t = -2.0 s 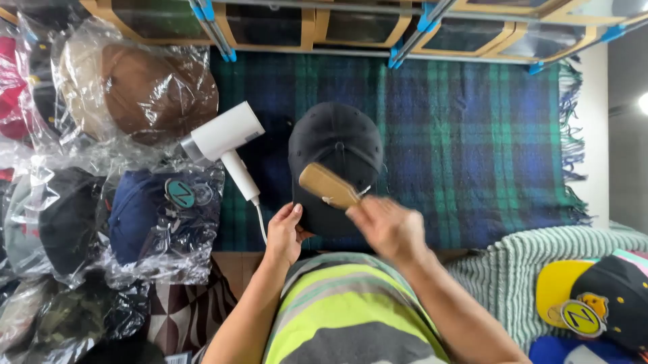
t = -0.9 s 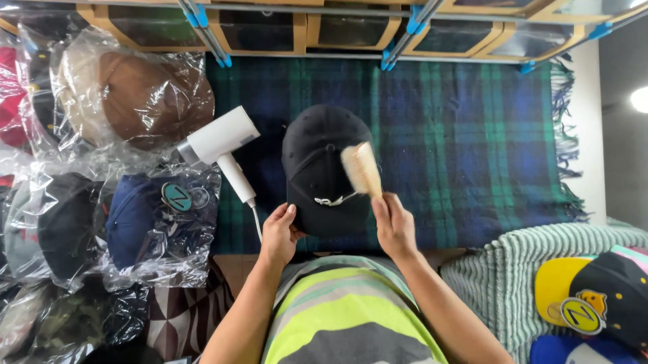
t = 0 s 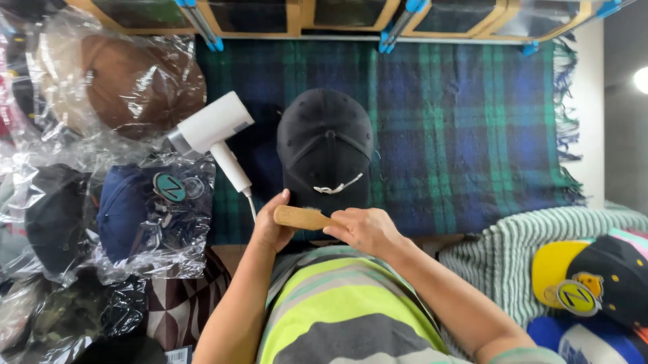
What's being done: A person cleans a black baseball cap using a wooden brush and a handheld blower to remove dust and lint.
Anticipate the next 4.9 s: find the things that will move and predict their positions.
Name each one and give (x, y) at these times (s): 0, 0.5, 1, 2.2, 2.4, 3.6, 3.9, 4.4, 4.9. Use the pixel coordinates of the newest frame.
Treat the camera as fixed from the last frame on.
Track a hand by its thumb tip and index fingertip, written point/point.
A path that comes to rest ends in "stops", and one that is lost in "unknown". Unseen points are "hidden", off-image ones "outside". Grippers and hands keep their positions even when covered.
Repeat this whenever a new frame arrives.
wooden brush: (304, 218) (330, 207) (333, 176) (368, 175) (301, 182) (335, 184) (260, 168) (289, 141) (272, 128)
left hand: (284, 191)/(294, 193) (290, 194)/(297, 197) (287, 194)/(295, 199) (312, 208)/(310, 197) (319, 202)/(321, 200) (319, 205)/(313, 197) (257, 194)/(263, 196) (275, 173)/(264, 151) (266, 157)/(255, 137)
right hand: (325, 227)/(343, 229) (355, 210)/(361, 203) (349, 199)/(356, 196) (374, 201)/(374, 199) (326, 226)/(317, 206) (355, 112)/(351, 97) (355, 107)/(350, 94) (341, 118)/(340, 97) (346, 118)/(344, 97)

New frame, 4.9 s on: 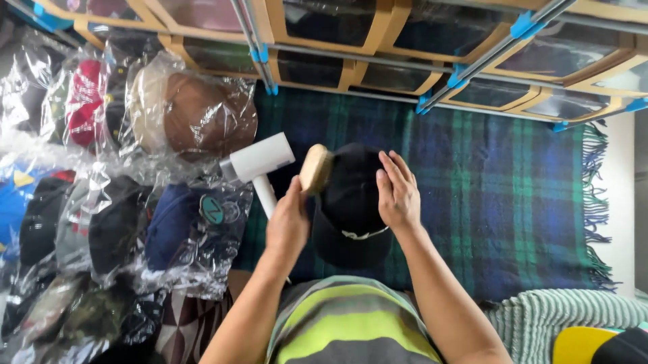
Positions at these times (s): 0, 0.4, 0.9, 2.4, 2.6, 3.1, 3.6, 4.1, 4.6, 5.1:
black baseball cap with green underbrim: (352, 205) (351, 203) (352, 204) (355, 200) (356, 201) (353, 201) (355, 204) (355, 205) (358, 200) (370, 130)
wooden brush: (314, 172) (318, 151) (337, 141) (321, 231) (327, 250) (375, 245) (432, 198) (449, 208) (451, 202) (451, 202)
left hand: (304, 197)/(297, 178) (305, 170)/(304, 161) (321, 141)/(321, 145) (279, 238)/(300, 233) (307, 219)/(317, 222) (315, 223)/(318, 220) (316, 220)/(319, 218) (310, 211)/(311, 205) (320, 181)/(320, 172) (329, 121)/(327, 117)
right hand: (382, 173)/(383, 155) (387, 171)/(387, 162) (393, 173)/(392, 169) (337, 252)/(341, 239) (343, 268)/(350, 263) (387, 270)/(394, 266) (424, 217)/(429, 221) (430, 218)/(439, 215) (407, 191)/(391, 185) (417, 118)/(391, 119)

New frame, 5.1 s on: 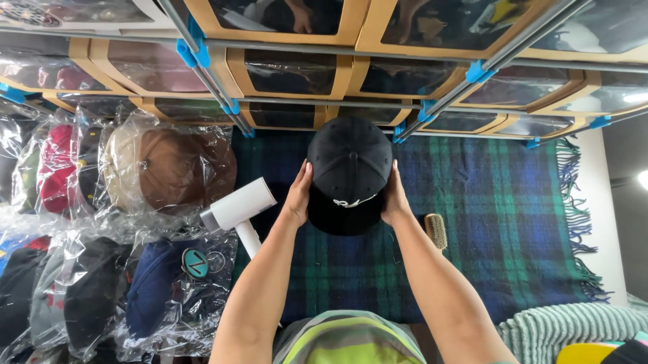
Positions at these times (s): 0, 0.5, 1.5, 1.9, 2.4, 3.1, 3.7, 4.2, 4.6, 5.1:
black baseball cap with green underbrim: (349, 175) (351, 169) (348, 267) (352, 270) (359, 268) (358, 267) (362, 270) (361, 264) (364, 265) (365, 276)
wooden brush: (436, 232) (436, 232) (436, 238) (435, 236) (322, 279) (323, 267) (317, 295) (333, 266) (337, 268) (309, 298)
left hand: (310, 166)/(308, 160) (313, 181)/(308, 170) (312, 275)/(311, 272) (325, 284)/(315, 268) (331, 291)/(325, 279) (334, 298)/(329, 288) (338, 298)/(331, 289) (337, 297)/(330, 291) (340, 299)/(334, 291) (351, 294)/(338, 321)
right hand: (394, 158)/(371, 158) (402, 165)/(395, 162) (429, 256)/(449, 251) (434, 265)/(442, 260) (337, 294)/(346, 285) (344, 284)/(355, 281) (335, 303)/(350, 300) (350, 286)/(362, 286) (352, 281)/(361, 283) (328, 307)/(339, 300)

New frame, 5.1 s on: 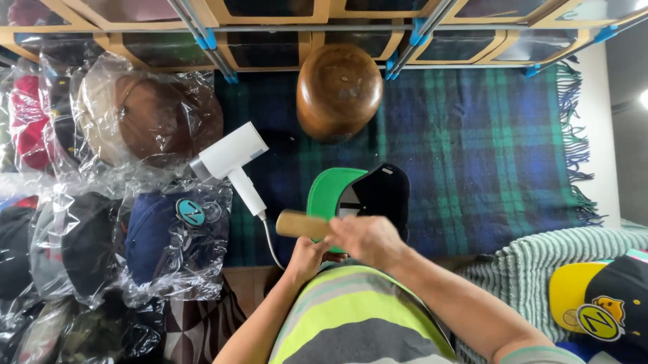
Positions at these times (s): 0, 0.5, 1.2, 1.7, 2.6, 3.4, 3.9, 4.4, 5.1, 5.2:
black baseball cap with green underbrim: (359, 201) (352, 213) (360, 201) (347, 207) (359, 199) (352, 210) (349, 188) (344, 200) (307, 183) (306, 186)
wooden brush: (305, 225) (357, 165) (316, 220) (339, 172) (339, 189) (363, 158) (330, 218) (349, 242) (339, 230) (375, 184)
left hand: (348, 227)/(337, 254) (337, 237)/(332, 233) (337, 234)/(332, 229) (337, 234)/(331, 229) (336, 236)/(330, 229) (336, 236)/(331, 231) (333, 229)/(328, 223) (312, 205)/(309, 206) (321, 228)/(323, 218) (321, 233)/(321, 220)
right hand: (325, 237)/(337, 231) (364, 188)/(375, 194) (336, 231)/(350, 232) (351, 193)/(366, 198) (352, 212)/(364, 215) (368, 181)/(378, 184) (344, 238)/(360, 227) (369, 232)/(374, 234) (357, 246)/(360, 239) (384, 206)/(390, 204)

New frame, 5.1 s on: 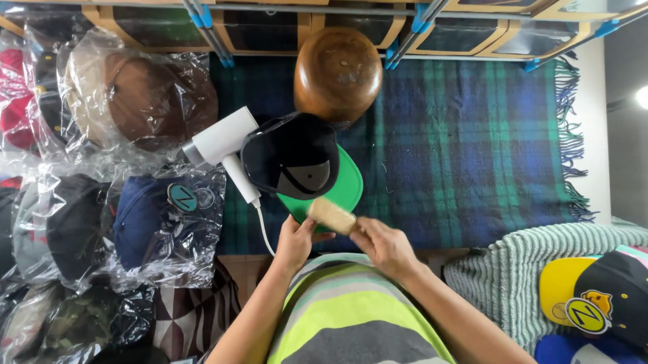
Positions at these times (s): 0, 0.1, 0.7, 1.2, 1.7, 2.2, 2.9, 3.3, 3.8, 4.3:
wooden brush: (333, 217) (371, 171) (378, 177) (346, 198) (360, 197) (378, 181) (334, 206) (385, 179) (349, 192) (337, 211)
right hand: (352, 234)/(354, 226) (380, 194)/(386, 192) (382, 200)/(389, 201) (357, 216)/(365, 218) (367, 219)/(376, 219) (385, 205)/(391, 203) (350, 222)/(361, 223) (390, 202)/(395, 203) (363, 212)/(371, 211) (353, 225)/(361, 228)

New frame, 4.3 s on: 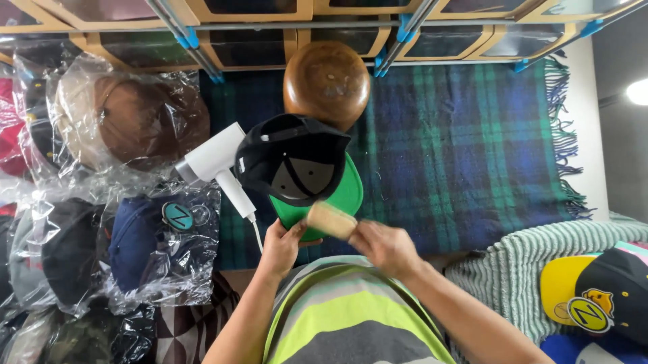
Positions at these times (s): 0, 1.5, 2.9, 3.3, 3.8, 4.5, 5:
black baseball cap with green underbrim: (300, 173) (328, 174) (340, 187) (340, 184) (336, 188) (339, 184) (330, 185)
wooden brush: (333, 221) (319, 196) (355, 177) (320, 197) (352, 176) (337, 189) (350, 185)
left hand: (307, 219)/(309, 210) (318, 220)/(317, 217) (323, 231)/(321, 227) (322, 231)/(320, 226) (315, 233)/(312, 227) (323, 229)/(320, 225) (311, 228)/(308, 223)
right hand: (349, 235)/(358, 238) (339, 220)/(334, 211) (370, 196)/(370, 193) (336, 210)/(339, 208) (370, 193)/(372, 192) (351, 200)/(357, 199) (375, 196)/(375, 192)

